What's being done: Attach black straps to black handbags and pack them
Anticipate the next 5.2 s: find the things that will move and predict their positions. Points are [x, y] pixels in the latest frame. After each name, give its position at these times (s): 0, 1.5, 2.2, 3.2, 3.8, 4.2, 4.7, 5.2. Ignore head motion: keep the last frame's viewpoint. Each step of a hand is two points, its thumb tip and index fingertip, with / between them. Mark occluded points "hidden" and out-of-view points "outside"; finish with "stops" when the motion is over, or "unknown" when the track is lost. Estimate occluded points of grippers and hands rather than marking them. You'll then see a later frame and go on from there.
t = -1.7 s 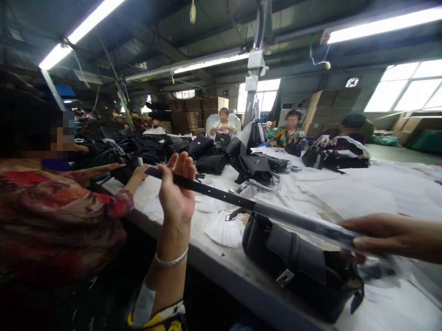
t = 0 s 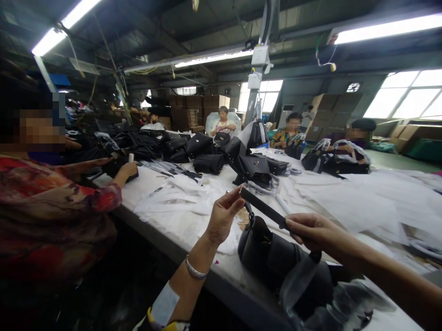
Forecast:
black handbag with gold clasp: [294, 274] [296, 286] [298, 286] [301, 280] [329, 285] [303, 270] [336, 284] [333, 283]
black strap in plastic sleeve: [304, 271] [306, 263] [308, 266] [318, 234] [368, 212] [331, 245] [403, 236] [418, 251]
left hand: [244, 201]/[243, 187] [304, 237]/[295, 246] [309, 241]/[307, 238] [221, 199]/[226, 197] [289, 231]/[280, 238] outside/[365, 286] [385, 314]/[380, 285] [376, 306]/[371, 277]
right hand: [285, 222]/[297, 238] [406, 180]/[372, 175] [329, 219]/[314, 210] [350, 250]/[334, 239] [412, 231]/[374, 195] [424, 296]/[375, 263] outside/[439, 304] outside/[432, 294]

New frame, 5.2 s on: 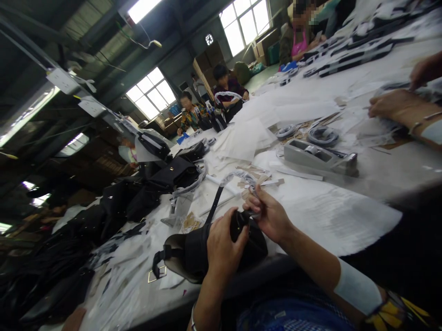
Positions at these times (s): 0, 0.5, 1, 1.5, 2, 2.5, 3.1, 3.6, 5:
black handbag with gold clasp: [211, 250] [206, 242] [218, 251] [227, 251] [225, 249] [209, 239] [200, 238] [208, 239] [208, 239]
black strap in plastic sleeve: [235, 175] [225, 194] [247, 222] [243, 223] [231, 217] [203, 212] [96, 233] [5, 193] [213, 213]
left hand: [246, 227]/[239, 208] [257, 240]/[269, 228] [241, 222]/[231, 225] [244, 231]/[243, 221] [238, 225]/[242, 207] [196, 209]/[205, 204] [144, 170]/[155, 166] outside [195, 214]/[203, 205]
right hand: [257, 182]/[253, 195] [245, 228]/[236, 215] [240, 228]/[241, 218] [248, 222]/[258, 231] [244, 207]/[242, 208] [237, 219]/[228, 205] [207, 228]/[205, 217] [122, 275]/[126, 263] [245, 206]/[242, 203]

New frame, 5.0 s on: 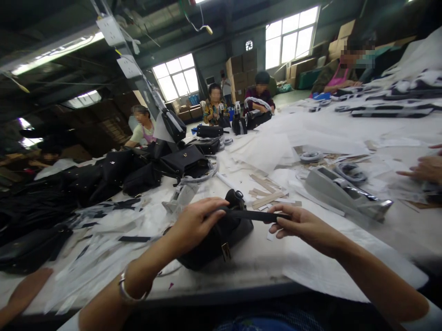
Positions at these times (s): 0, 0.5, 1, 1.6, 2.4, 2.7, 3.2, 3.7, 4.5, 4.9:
black handbag with gold clasp: [215, 239] [215, 239] [220, 238] [222, 253] [224, 254] [222, 247] [219, 244] [218, 245] [226, 248] [226, 246]
black strap in plastic sleeve: [238, 214] [256, 198] [240, 203] [246, 219] [248, 220] [248, 215] [251, 217] [252, 221] [247, 219] [248, 219]
left hand: [223, 210]/[230, 203] [258, 198]/[254, 207] [241, 209]/[246, 206] [227, 236]/[242, 226] [238, 233]/[241, 225] [242, 216]/[239, 223] [248, 213]/[240, 220] [250, 216]/[241, 222] [251, 228]/[252, 218] [248, 228]/[246, 217]
right hand: [276, 217]/[268, 214] [267, 202]/[262, 196] [246, 207]/[237, 193] [259, 223]/[253, 212] [258, 227]/[254, 214] [254, 221]/[251, 211] [251, 221]/[249, 211] [250, 222]/[248, 212] [256, 220]/[253, 220] [262, 225]/[262, 228]

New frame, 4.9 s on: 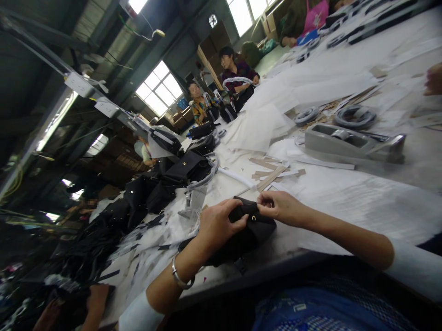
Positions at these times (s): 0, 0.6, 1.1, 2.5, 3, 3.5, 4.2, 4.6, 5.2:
black strap in plastic sleeve: [245, 208] [253, 208] [242, 202] [248, 208] [235, 206] [193, 221] [161, 228] [146, 212] [133, 226]
left hand: [245, 217]/[243, 206] [244, 216]/[241, 205] [248, 206]/[239, 210] [249, 215]/[247, 211] [198, 203]/[201, 197] [165, 249]/[172, 248] [113, 235]/[114, 228] outside outside
right hand: [260, 209]/[262, 211] [283, 198]/[278, 194] [250, 210]/[251, 210] [251, 215]/[252, 212] [249, 208]/[243, 201] [191, 228]/[204, 221] [171, 234]/[191, 227] [131, 208]/[145, 191] [183, 217]/[203, 215]

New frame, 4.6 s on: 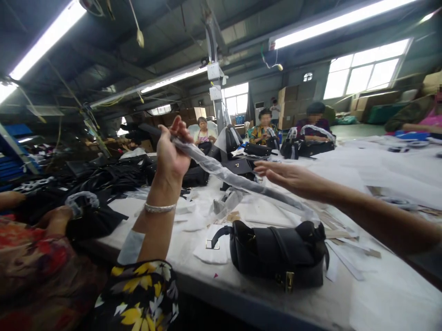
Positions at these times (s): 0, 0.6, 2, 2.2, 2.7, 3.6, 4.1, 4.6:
black handbag with gold clasp: [278, 256] [278, 256] [284, 268] [280, 264] [283, 270] stops
black strap in plastic sleeve: [242, 182] [277, 186] [266, 249] [265, 249] [268, 265] [280, 238] [291, 234] [289, 233]
left hand: [161, 124]/[175, 114] [153, 86]/[185, 81] [203, 238]/[203, 226] [204, 232]/[204, 219] [239, 220]/[239, 208] [265, 221]/[263, 211] [261, 219]/[259, 207] [261, 214]/[265, 210]
right hand: [262, 173]/[253, 166] [301, 207]/[305, 218] [269, 229]/[277, 236] [264, 230]/[277, 238] [235, 211]/[230, 201] [272, 188]/[266, 189] [284, 190]/[276, 196] [288, 193]/[278, 199]

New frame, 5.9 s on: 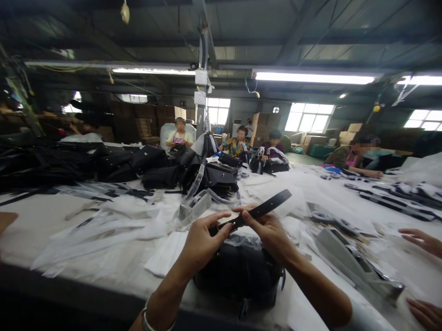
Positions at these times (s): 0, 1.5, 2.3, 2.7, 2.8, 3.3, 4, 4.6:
black handbag with gold clasp: [238, 273] [235, 277] [233, 276] [228, 271] stops
black strap in plastic sleeve: [245, 239] [244, 244] [229, 233] [229, 235] [230, 234] [228, 233] [227, 234] [226, 239]
left hand: [233, 224]/[232, 214] [222, 234]/[219, 217] [220, 231]/[218, 214] [173, 232]/[168, 226] [156, 239]/[152, 235] [152, 230]/[149, 209] [205, 237]/[205, 228] [207, 243]/[204, 231]
right hand: [243, 212]/[234, 211] [292, 176]/[280, 183] [221, 238]/[214, 217] [227, 227]/[228, 220] [227, 226]/[227, 220] [174, 227]/[179, 228] [222, 223]/[226, 231] [213, 234]/[229, 240]

